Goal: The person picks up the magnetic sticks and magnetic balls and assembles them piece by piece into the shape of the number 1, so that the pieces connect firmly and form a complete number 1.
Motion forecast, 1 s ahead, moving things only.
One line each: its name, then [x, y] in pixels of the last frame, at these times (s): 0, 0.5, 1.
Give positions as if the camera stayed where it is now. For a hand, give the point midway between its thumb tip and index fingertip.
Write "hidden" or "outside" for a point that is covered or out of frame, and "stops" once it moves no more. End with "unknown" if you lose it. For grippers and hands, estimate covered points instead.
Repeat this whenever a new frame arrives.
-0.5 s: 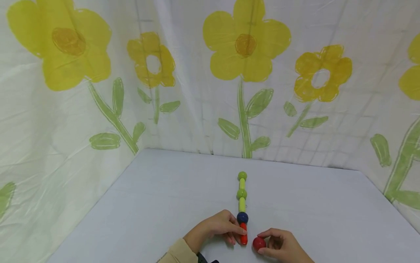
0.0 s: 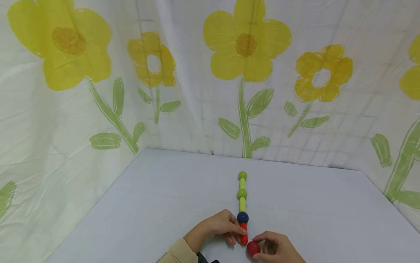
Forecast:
right hand: [251, 247] [245, 250] [243, 249]

